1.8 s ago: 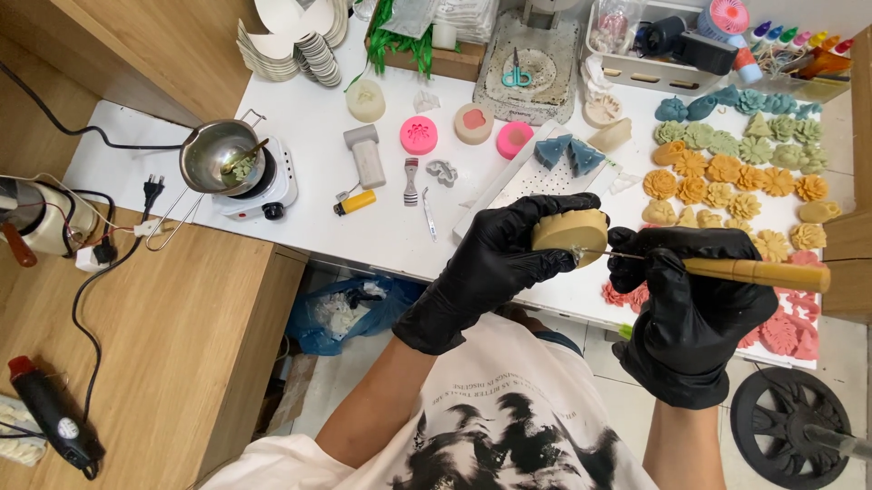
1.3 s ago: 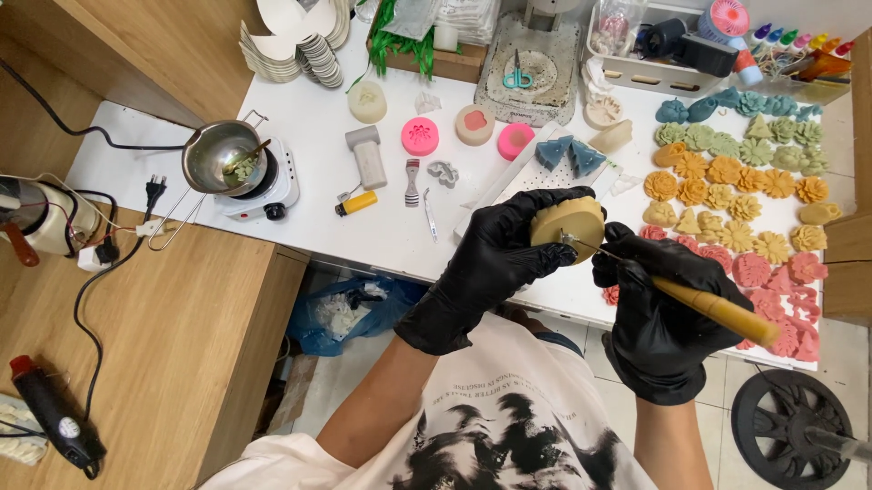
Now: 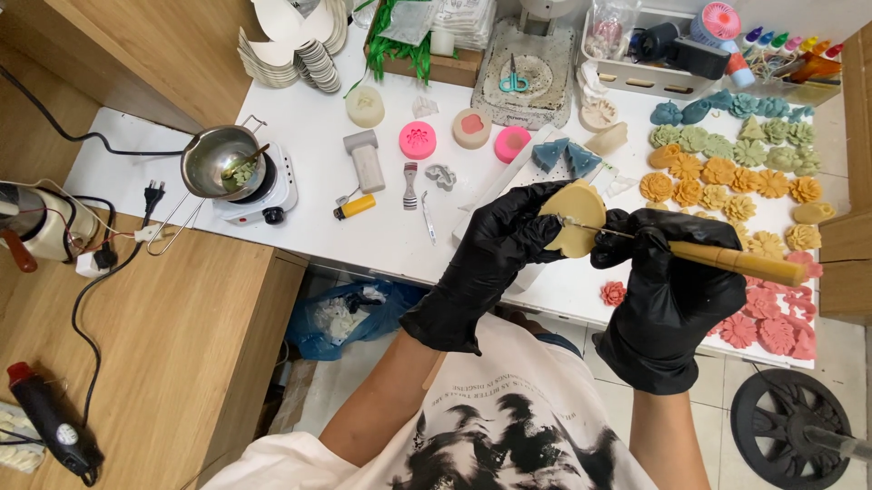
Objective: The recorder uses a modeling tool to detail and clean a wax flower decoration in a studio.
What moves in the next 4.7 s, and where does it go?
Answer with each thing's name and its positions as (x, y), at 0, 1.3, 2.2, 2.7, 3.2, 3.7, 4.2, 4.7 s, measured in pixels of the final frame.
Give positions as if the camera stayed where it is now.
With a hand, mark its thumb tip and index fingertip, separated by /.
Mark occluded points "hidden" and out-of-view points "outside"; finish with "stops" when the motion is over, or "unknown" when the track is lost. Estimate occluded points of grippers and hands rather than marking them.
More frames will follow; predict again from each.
round yellow wax decoration: (575, 218) (574, 213) (571, 206) (573, 208) (573, 208) (569, 210) (567, 209) (552, 199)
wooden-handled needle modeling tool: (699, 253) (690, 256) (692, 256) (699, 255) (698, 256) (687, 259) (651, 279) (622, 302)
left hand: (549, 223)/(561, 192) (549, 222)/(557, 190) (545, 209)/(552, 182) (548, 210)/(555, 185) (549, 211)/(556, 186) (546, 215)/(551, 186) (551, 218)/(553, 185) (553, 225)/(543, 174)
right hand: (649, 235)/(660, 234) (640, 230)/(650, 230) (646, 233)/(648, 232) (648, 229)/(647, 231) (649, 231)/(648, 229) (637, 231)/(644, 230) (609, 237)/(617, 227) (606, 323)/(602, 253)

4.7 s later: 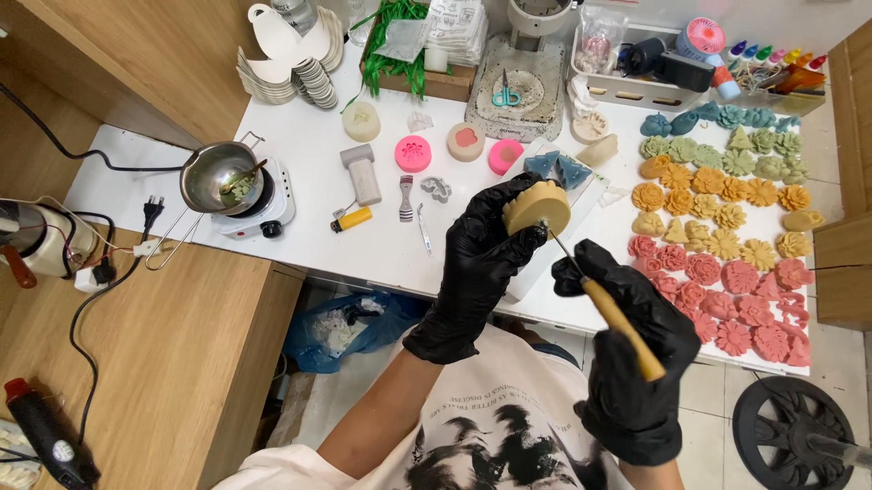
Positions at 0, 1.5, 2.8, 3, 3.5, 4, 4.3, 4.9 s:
round yellow wax decoration: (538, 210) (554, 221) (551, 217) (536, 219) (572, 271) (587, 284) (591, 284) (576, 281)
wooden-handled needle modeling tool: (606, 308) (685, 278) (641, 299) (644, 293) (759, 286) (764, 311) (761, 313) (738, 239)
left hand: (539, 235)/(529, 185) (546, 232)/(555, 200) (550, 238)/(546, 199) (546, 241)/(534, 191) (543, 276)/(547, 230) (550, 297)/(581, 257) (556, 307)/(587, 260) (543, 315)/(577, 254)
right hand: (592, 329)/(584, 260) (680, 262)/(664, 256) (608, 263)/(622, 271) (606, 265)/(619, 263) (735, 294)/(714, 277) (711, 304)/(691, 296) (704, 289)/(701, 287) (668, 246)/(653, 245)

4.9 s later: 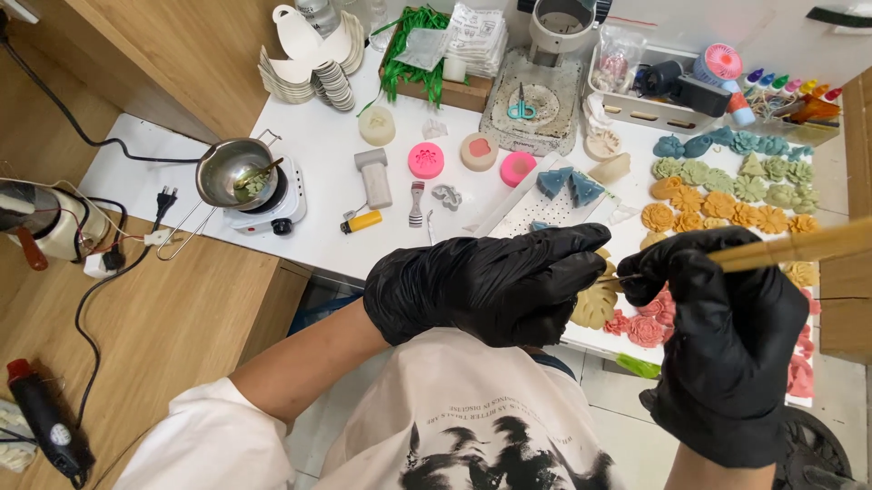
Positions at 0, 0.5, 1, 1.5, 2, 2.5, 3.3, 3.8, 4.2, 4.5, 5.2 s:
round yellow wax decoration: (593, 290) (586, 290) (528, 256) (306, 181) (245, 169) (235, 172) (227, 163) (227, 174) (239, 155) (251, 143) (242, 128)
wooden-handled needle modeling tool: (756, 255) (728, 222) (627, 154) (367, 121) (276, 120) (272, 127) (273, 135) (280, 149) (283, 108) (299, 105) (306, 95)
left hand: (558, 323)/(596, 263) (550, 316)/(588, 260) (504, 280)/(526, 219) (294, 198)/(289, 176) (233, 184)/(225, 160) (225, 199)/(218, 173) (218, 189)/(216, 161) (219, 200)/(217, 173) (231, 169)/(223, 150) (253, 157)/(243, 131) (249, 147)/(229, 114)
right hand: (687, 258)/(670, 258) (705, 239)/(660, 250) (591, 185)/(572, 195) (353, 134)/(339, 133) (262, 130)/(256, 122) (260, 134)/(255, 128) (262, 145)/(255, 141) (267, 155)/(261, 154) (266, 117)/(265, 112) (278, 109)/(279, 109) (283, 98)/(288, 105)

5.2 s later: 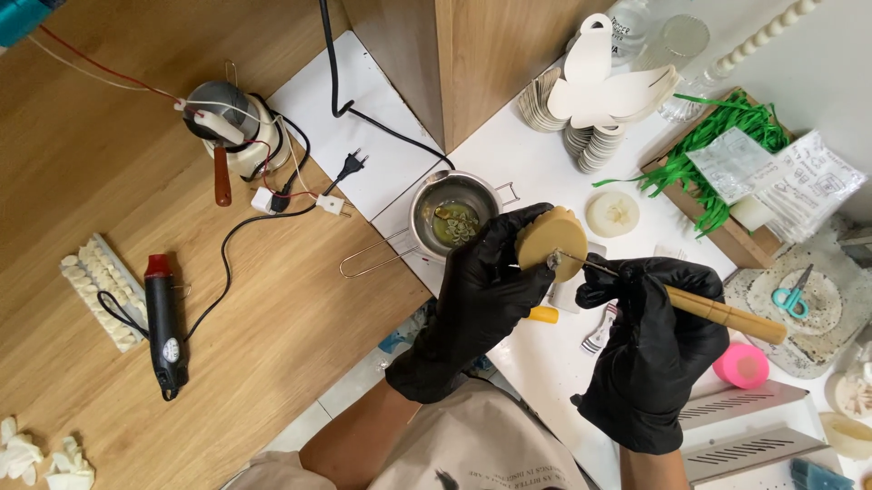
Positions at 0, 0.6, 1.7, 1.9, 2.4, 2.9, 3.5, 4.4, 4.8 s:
round yellow wax decoration: (552, 245) (553, 248) (562, 242) (566, 243) (584, 245) (679, 248) outside outside outside
wooden-handled needle modeling tool: (687, 302) (684, 301) (696, 307) (711, 312) (726, 314) (817, 336) outside outside outside
left hand: (548, 274)/(545, 215) (550, 271)/(551, 215) (540, 261)/(544, 246) (546, 263)/(545, 251) (565, 264)/(566, 256) (656, 267)/(658, 253) outside outside outside
right hand: (650, 280)/(642, 282) (632, 279)/(634, 276) (638, 277)/(641, 268) (645, 277)/(642, 276) (665, 280)/(667, 271) (762, 295)/(766, 288) outside outside outside

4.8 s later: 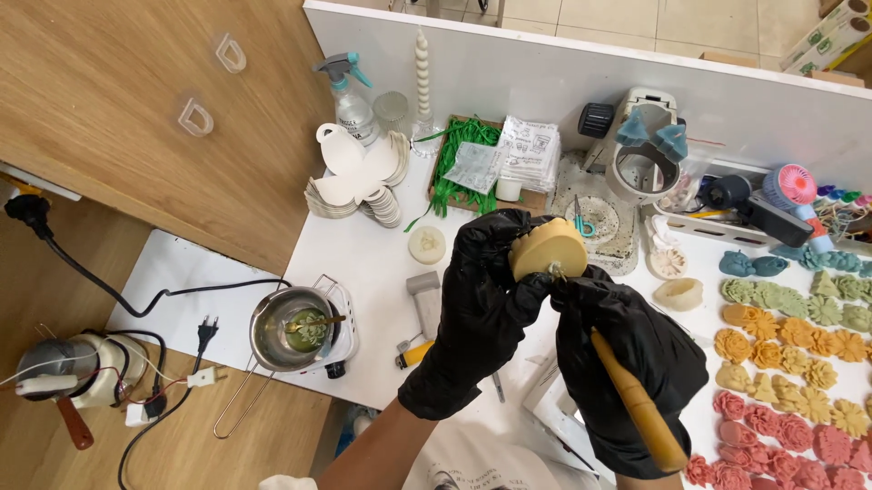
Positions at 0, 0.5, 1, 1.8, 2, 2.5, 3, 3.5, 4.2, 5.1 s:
round yellow wax decoration: (549, 252) (546, 246) (536, 249) (551, 258) (547, 259) (547, 254) (545, 254) (552, 261) (558, 267) (557, 269)
wooden-handled needle modeling tool: (620, 378) (675, 323) (655, 340) (704, 319) (699, 320) (661, 355) (682, 333) (682, 310) (667, 309) (663, 318)
left hand: (541, 277)/(517, 225) (544, 272)/(525, 216) (534, 267)/(514, 226) (548, 274)/(531, 230) (544, 274)/(527, 231) (554, 288)/(531, 230) (553, 288)/(531, 228) (556, 292)/(542, 229) (557, 298)/(549, 231) (560, 299)/(552, 234)
right hand: (571, 304)/(579, 298) (621, 310)/(607, 280) (591, 310)/(603, 299) (645, 285)/(646, 301) (642, 289)/(642, 295) (602, 292)/(607, 287) (657, 314)/(685, 295) (703, 324)/(692, 297) (673, 328)/(636, 277) (670, 339)/(625, 284)

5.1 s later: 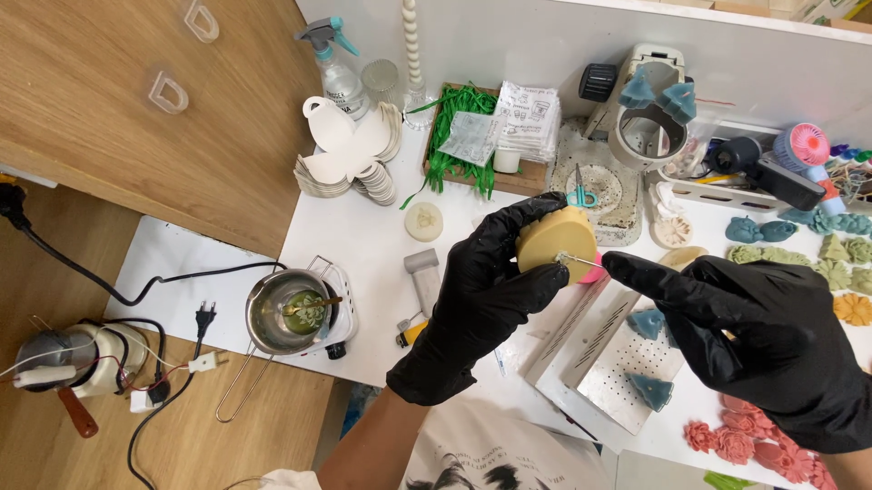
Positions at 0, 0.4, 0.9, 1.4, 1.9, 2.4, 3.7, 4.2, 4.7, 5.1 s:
round yellow wax decoration: (557, 245) (559, 241) (561, 240) (568, 243) (566, 242) (568, 242) (532, 230) (524, 235) (501, 233) (443, 227)
wooden-handled needle modeling tool: (669, 293) (663, 292) (691, 308) (687, 306) (685, 306) (683, 303) hidden hidden (752, 356) (734, 337)
left hand: (561, 277)/(551, 208) (567, 279)/(560, 207) (562, 270)/(551, 209) (558, 266)/(548, 206) (556, 264)/(547, 208) (557, 264)/(547, 207) (534, 247)/(515, 196) (520, 248)/(509, 199) (489, 243)/(493, 197) (427, 236)/(437, 200)
right hand: (676, 314)/(629, 259) (654, 326)/(620, 256) (707, 338)/(669, 273) (674, 320)/(653, 274) (676, 324)/(651, 276) (675, 316)/(651, 271) unknown

